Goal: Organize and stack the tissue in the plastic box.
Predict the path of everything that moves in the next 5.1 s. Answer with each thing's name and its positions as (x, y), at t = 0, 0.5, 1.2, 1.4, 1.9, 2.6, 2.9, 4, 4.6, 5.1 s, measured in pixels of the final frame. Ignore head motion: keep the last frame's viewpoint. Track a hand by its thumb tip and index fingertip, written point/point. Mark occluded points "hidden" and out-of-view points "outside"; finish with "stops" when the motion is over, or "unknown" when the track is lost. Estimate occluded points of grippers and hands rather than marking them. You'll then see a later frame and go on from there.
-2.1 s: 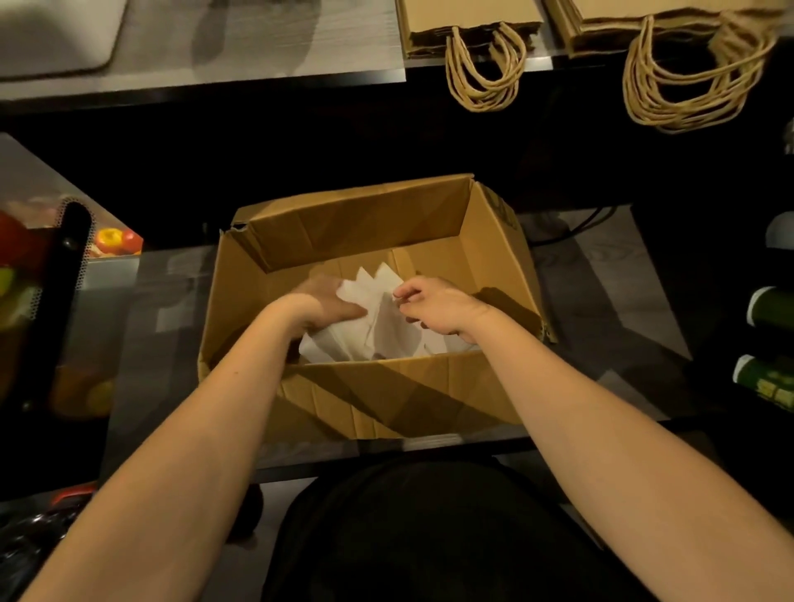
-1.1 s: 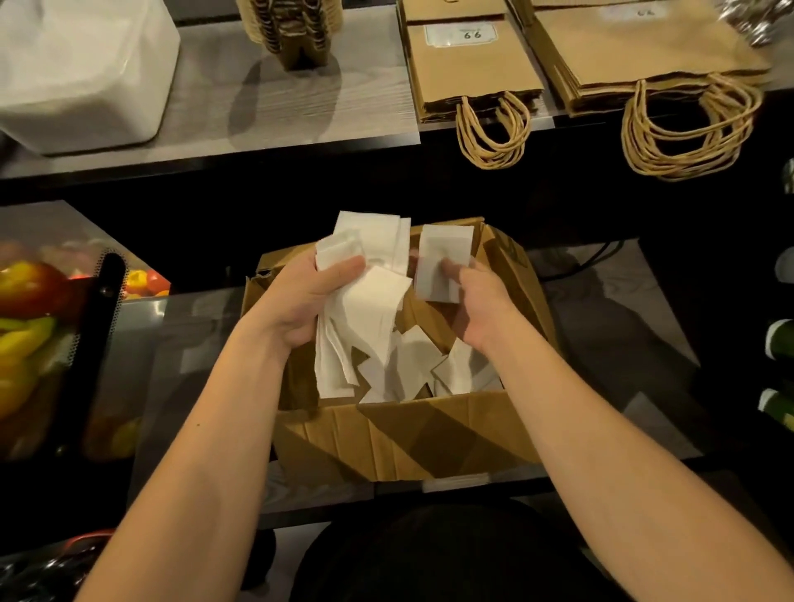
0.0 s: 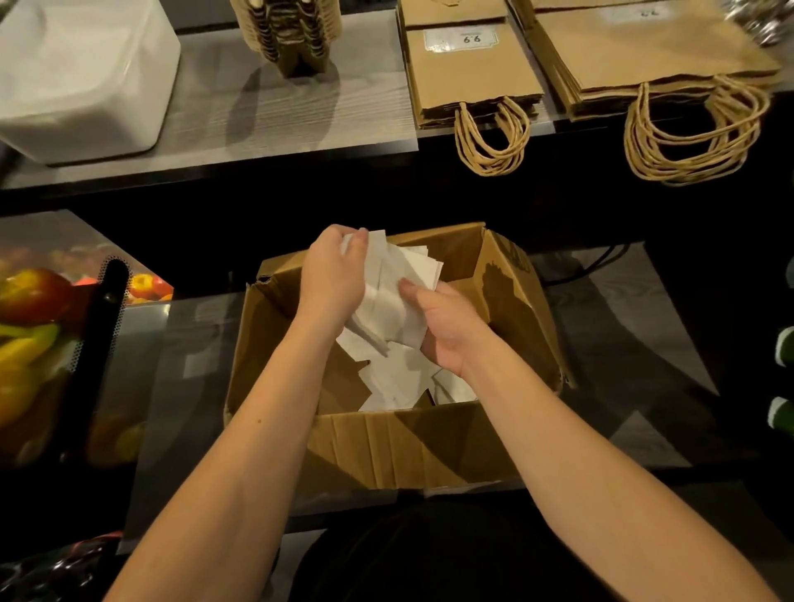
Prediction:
stack of white tissues: (395, 292) (399, 290) (398, 295) (417, 296) (494, 314) (512, 312) (485, 314) (427, 285) (438, 296) (465, 317)
left hand: (360, 234)/(357, 225) (393, 224)/(386, 219) (354, 214)/(347, 207) (392, 248)/(401, 254) (491, 366)/(478, 326) (457, 333)/(439, 323) (419, 278)/(421, 273) (419, 252)/(401, 206) (384, 260)/(372, 243) (414, 377)/(402, 355)
right hand: (397, 282)/(393, 276) (391, 272)/(381, 273) (401, 283)/(390, 280) (402, 287)/(396, 281) (484, 307)/(486, 298) (503, 301)/(511, 290) (485, 285)/(481, 290) (466, 264)/(425, 271) (428, 288)/(426, 279) (456, 306)/(465, 301)

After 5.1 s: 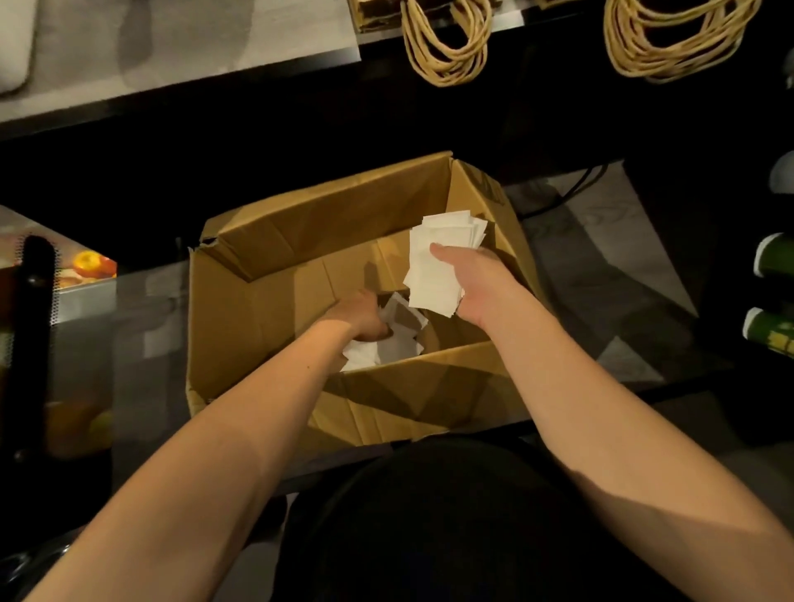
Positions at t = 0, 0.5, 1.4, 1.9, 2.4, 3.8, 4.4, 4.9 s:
stack of white tissues: (439, 261) (448, 256) (413, 264) (398, 242) (412, 258) (257, 121) outside outside
left hand: (393, 329)/(378, 308) (388, 258)/(369, 224) (418, 218)/(415, 195) (354, 201)/(350, 216) (385, 367)/(378, 367) (255, 140)/(264, 130) outside (137, 11)/outside
right hand: (428, 249)/(439, 243) (431, 242)/(442, 239) (435, 210)/(407, 232) (387, 232)/(382, 230) (399, 250)/(405, 242) (229, 104)/(227, 84) outside (154, 19)/outside

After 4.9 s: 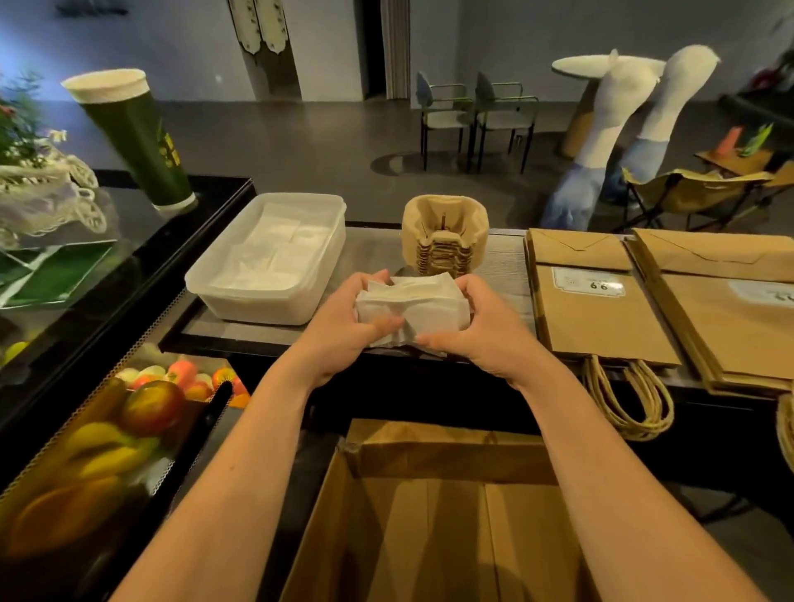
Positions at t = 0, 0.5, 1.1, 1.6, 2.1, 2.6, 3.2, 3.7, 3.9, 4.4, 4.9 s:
stack of white tissues: (412, 309) (417, 308) (420, 319) (421, 315) (418, 308) (440, 304) (422, 303) (426, 307) (428, 299) (439, 301) (430, 270)
left hand: (400, 317)/(395, 283) (414, 323)/(400, 282) (416, 329)/(403, 289) (413, 332)/(398, 297) (415, 331)/(392, 256) (421, 345)/(448, 272) (396, 331)/(392, 252) (407, 340)/(418, 266) (414, 315)/(354, 252) (441, 299)/(430, 301) (427, 276)/(425, 254)
right hand: (414, 334)/(435, 293) (416, 336)/(436, 297) (460, 288)/(453, 302) (452, 293)/(450, 269) (420, 336)/(434, 268) (416, 335)/(442, 263) (419, 327)/(446, 264) (415, 330)/(428, 277) (425, 302)/(448, 275) (446, 302)/(451, 283) (412, 318)/(453, 272)

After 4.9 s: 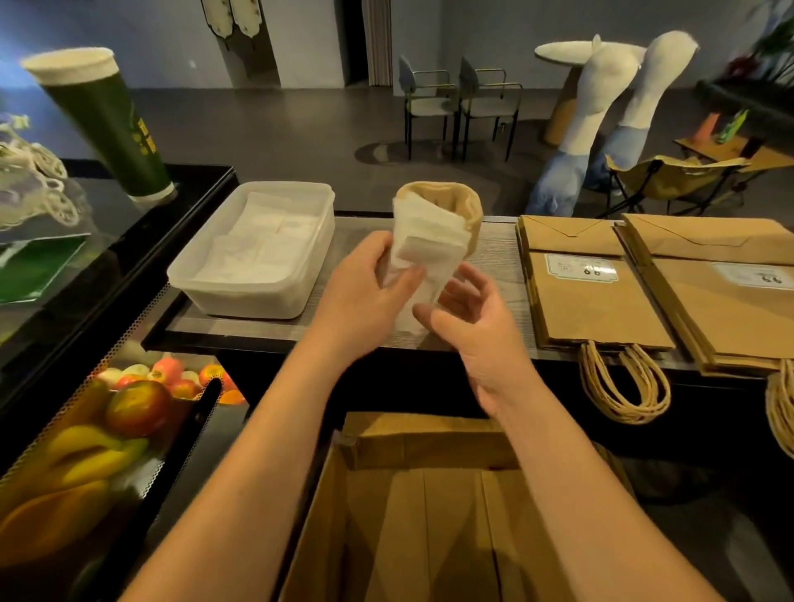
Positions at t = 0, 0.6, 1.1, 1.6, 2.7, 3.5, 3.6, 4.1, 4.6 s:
stack of white tissues: (426, 258) (413, 296) (417, 291) (417, 296) (417, 290) (347, 282) (329, 267) (273, 195) (305, 204)
left hand: (423, 264)/(420, 242) (403, 313)/(384, 245) (392, 306)/(378, 244) (391, 323)/(398, 256) (388, 309)/(394, 250) (353, 303)/(318, 296) (332, 289)/(299, 290) (246, 165)/(268, 200) (289, 183)/(282, 202)
right hand: (409, 307)/(448, 260) (422, 315)/(440, 273) (420, 301)/(442, 240) (413, 314)/(429, 269) (414, 311)/(433, 260) (343, 307)/(337, 272) (329, 297)/(322, 255) (264, 192)/(274, 166) (310, 184)/(321, 174)

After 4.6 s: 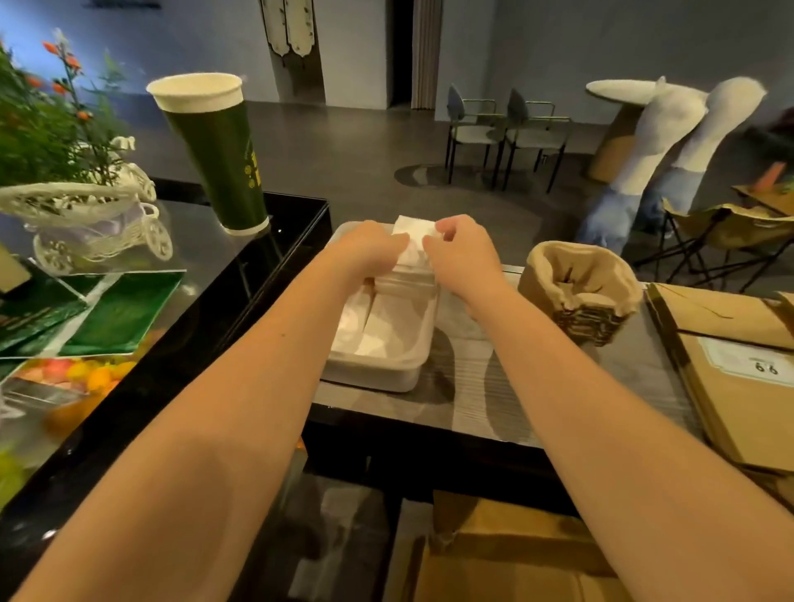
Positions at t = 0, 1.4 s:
stack of white tissues: (412, 251) (394, 267)
left hand: (406, 231)/(388, 247) (421, 339)/(372, 286)
right hand: (429, 233)/(436, 220) (393, 263)/(404, 238)

